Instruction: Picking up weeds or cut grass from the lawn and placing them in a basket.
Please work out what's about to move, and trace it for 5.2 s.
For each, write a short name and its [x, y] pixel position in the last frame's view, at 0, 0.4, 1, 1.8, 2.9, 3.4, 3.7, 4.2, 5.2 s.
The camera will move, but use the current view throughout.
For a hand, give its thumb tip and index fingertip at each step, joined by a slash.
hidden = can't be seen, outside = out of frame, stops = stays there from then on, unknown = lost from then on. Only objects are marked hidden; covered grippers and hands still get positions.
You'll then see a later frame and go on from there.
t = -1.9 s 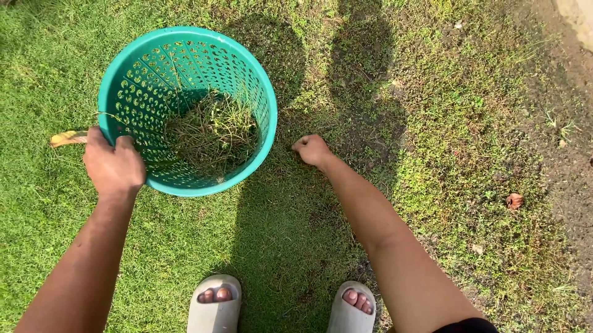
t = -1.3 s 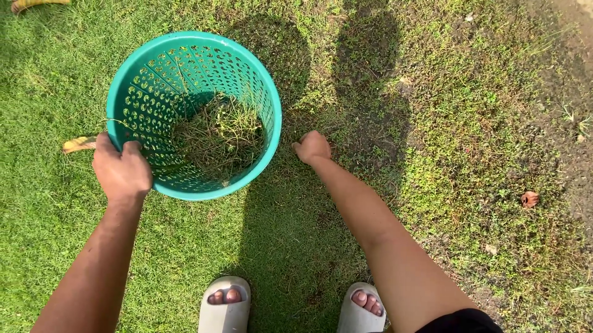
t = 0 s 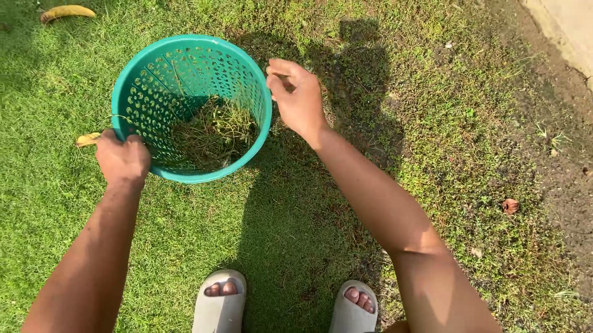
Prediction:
teal perforated plastic basket: [192, 109] [143, 106] [154, 105] [146, 110] [156, 108] [156, 107] [154, 107] [152, 109] [149, 109]
small green weed tuft: hidden [271, 138] [268, 132] [278, 117] hidden hidden hidden hidden hidden
left hand: [131, 138]/[130, 135] [88, 146]/[79, 146] [96, 140]/[89, 143] [89, 144]/[80, 146] [101, 144]/[89, 145] [96, 141]/[93, 143] [96, 143]/[93, 141] [94, 144]/[90, 145] [97, 144]/[88, 149]
right hand: [270, 78]/[269, 61] [279, 143]/[275, 139] [271, 137]/[272, 134] [277, 114]/[273, 114] [289, 149]/[283, 147] [285, 148]/[286, 140] [288, 145]/[290, 144] [291, 142]/[290, 144] [287, 169]/[286, 164]

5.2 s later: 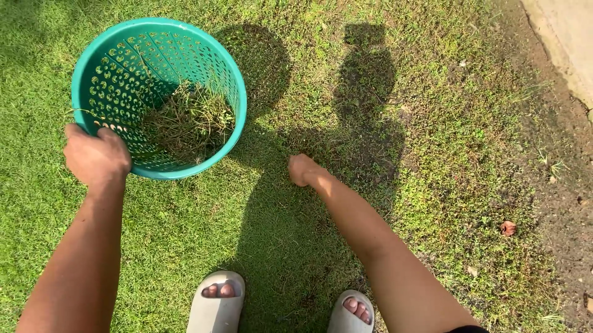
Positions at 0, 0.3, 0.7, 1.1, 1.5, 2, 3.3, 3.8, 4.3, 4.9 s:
teal perforated plastic basket: [159, 98] [158, 92] [194, 88] [192, 96] [190, 98] [194, 98] [193, 100] [188, 99] [203, 99] [201, 98]
left hand: [103, 132]/[93, 137] [99, 125]/[89, 127] [128, 114]/[120, 115] [130, 121]/[121, 120] [130, 122]/[120, 121] [131, 122]/[127, 123] [132, 121]/[125, 122] [129, 122]/[121, 123] [143, 121]/[131, 119] [141, 122]/[132, 119]
right hand: [298, 169]/[297, 163] [303, 131]/[301, 128] [230, 105]/[230, 69] [320, 161]/[321, 155] [305, 163]/[312, 151] [311, 153]/[311, 152] [313, 159]/[316, 163] [318, 165]/[318, 166] [303, 88]/[305, 84] [316, 155]/[319, 149]

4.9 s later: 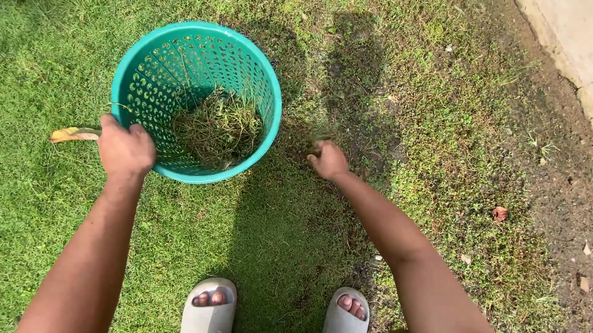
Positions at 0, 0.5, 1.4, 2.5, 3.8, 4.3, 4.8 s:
left hand: [133, 128]/[122, 125] [131, 127]/[125, 124] [127, 125]/[122, 126] [127, 128]/[120, 126] [144, 129]/[134, 127] stops
right hand: [311, 155]/[313, 149] [315, 144]/[316, 143] [313, 143]/[309, 147] [322, 162]/[320, 165] [330, 165]/[336, 176] [331, 163]/[328, 166] [342, 139]/[336, 138]

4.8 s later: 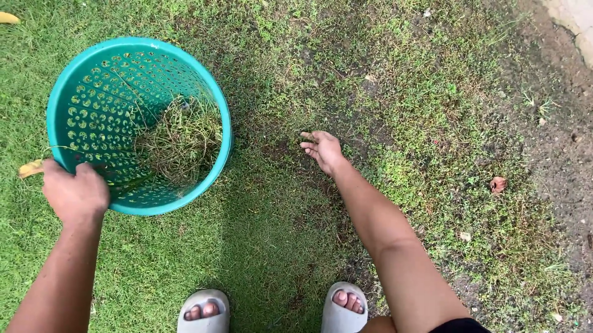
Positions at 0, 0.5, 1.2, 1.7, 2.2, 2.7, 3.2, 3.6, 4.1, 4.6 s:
teal perforated plastic basket: [140, 126] [140, 127] [143, 128] [139, 135] [165, 115] [156, 119] [151, 117] [149, 120] [146, 117] [145, 114]
left hand: [81, 170]/[74, 165] [82, 171]/[76, 166] [82, 169]/[76, 165] [79, 175]/[70, 174] [102, 152]/[86, 151] [97, 158]/[84, 158] [92, 163]/[86, 161] [91, 164]/[85, 162] [89, 167]/[82, 162] [88, 163]/[80, 157]
right hand: [315, 133]/[309, 132] [312, 140]/[308, 141] [316, 140]/[319, 145] [286, 144]/[286, 145] [212, 102]/[224, 52] [311, 175]/[314, 155] [328, 151]/[325, 153] [338, 150]/[339, 149] [352, 179]/[360, 173] [341, 173]/[341, 180]

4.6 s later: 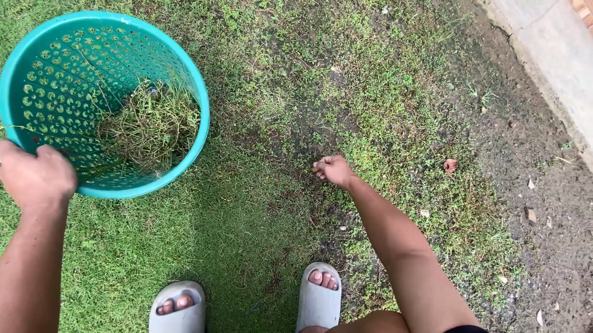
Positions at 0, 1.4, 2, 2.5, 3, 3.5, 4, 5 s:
teal perforated plastic basket: [106, 105] [95, 91] [96, 99] [97, 100] [98, 100] [98, 100] [97, 102] [103, 98]
right hand: [314, 164]/[314, 171] [259, 181]/[254, 167] [257, 162]/[254, 168] [246, 176]/[245, 162] [248, 172]/[244, 175] [236, 170]/[238, 171] [244, 171]/[243, 174] [151, 114]/[149, 93]

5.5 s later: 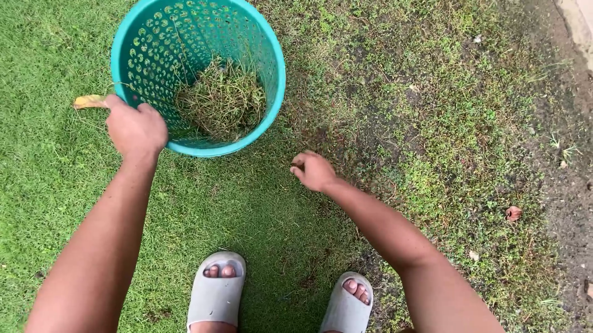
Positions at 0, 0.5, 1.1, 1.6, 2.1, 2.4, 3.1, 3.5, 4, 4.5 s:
teal perforated plastic basket: [198, 73] [198, 73] [191, 74] [190, 74] [190, 76] [190, 71] [201, 71] [180, 41] [184, 60] [181, 59]
left hand: [140, 107]/[130, 104] [138, 108]/[130, 102] [134, 106]/[123, 102] [134, 107]/[122, 103] [134, 107]/[122, 102] [134, 105]/[123, 101] [141, 107]/[131, 103] [126, 90]/[110, 87] [125, 100]/[106, 91] [117, 92]/[96, 89]
right hand: [293, 169]/[295, 165] [287, 164]/[287, 167] [289, 168]/[282, 170] [282, 167]/[280, 170] [286, 170]/[278, 171] [286, 167]/[278, 169] [290, 81]/[288, 60] [333, 141]/[338, 130] [320, 143]/[325, 134] [308, 143]/[302, 126]

